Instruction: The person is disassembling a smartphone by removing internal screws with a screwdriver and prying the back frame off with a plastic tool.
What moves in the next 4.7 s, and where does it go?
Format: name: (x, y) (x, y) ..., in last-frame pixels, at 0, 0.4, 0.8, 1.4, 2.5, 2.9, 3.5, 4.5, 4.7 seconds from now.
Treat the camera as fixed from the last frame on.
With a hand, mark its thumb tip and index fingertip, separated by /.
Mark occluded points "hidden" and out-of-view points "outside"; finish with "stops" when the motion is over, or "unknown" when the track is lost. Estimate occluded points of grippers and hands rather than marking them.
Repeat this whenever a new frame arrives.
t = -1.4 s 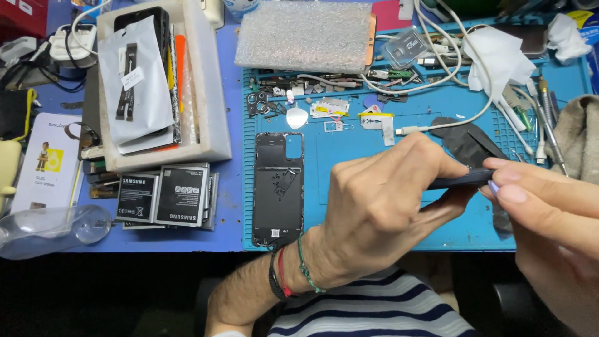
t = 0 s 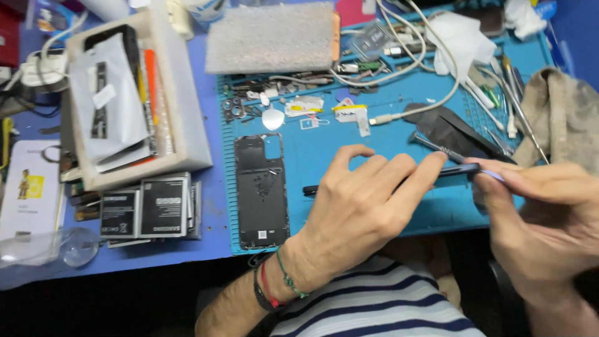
smartphone body with yellow-edged battery: (393, 181) (393, 192) (398, 194) (388, 195) (366, 195) (360, 196) (361, 198) stops
black phone back frame: (393, 181) (393, 192) (397, 194) (388, 195) (371, 194) (365, 195) (364, 197) (368, 198) (368, 200)
purple plastic pry pick: (490, 174) (470, 192) (473, 195) hidden hidden hidden hidden hidden hidden
left hand: (419, 163)/(439, 152) (453, 179)/(438, 178) (459, 184)/(440, 184) (430, 180)/(432, 176) (356, 224)/(353, 222) (357, 218)/(351, 222) (333, 228)/(342, 214) (331, 224)/(336, 223) (332, 225)/(337, 224)
right hand: (483, 168)/(509, 182) (460, 187)/(481, 196) (463, 189)/(480, 198) (459, 212)/(445, 200) (486, 159)/(499, 140) (414, 235)/(393, 161) (430, 241)/(411, 169) (442, 244)/(419, 168) (443, 246)/(416, 169)

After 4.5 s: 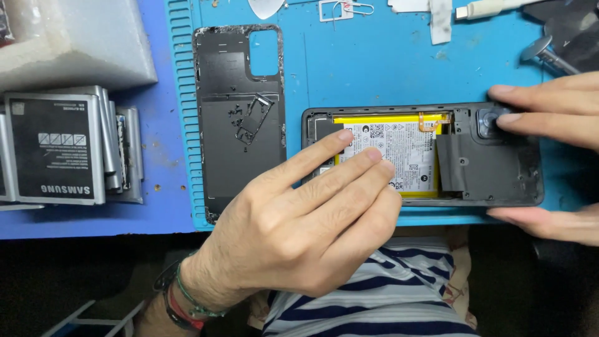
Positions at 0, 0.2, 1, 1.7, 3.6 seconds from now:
smartphone body with yellow-edged battery: (417, 156) (418, 158) (424, 166) (424, 169) (399, 168)
black phone back frame: (424, 154) (424, 158) (433, 163) (439, 164) (412, 95)
left hand: (381, 208)/(382, 201) (383, 209)/(383, 202) (419, 200)/(420, 194) (392, 206)/(400, 190) (338, 155)/(379, 128)
right hand: (510, 227)/(506, 111) (509, 230)/(500, 113) (521, 229)/(497, 117) (554, 235)/(500, 119) unknown

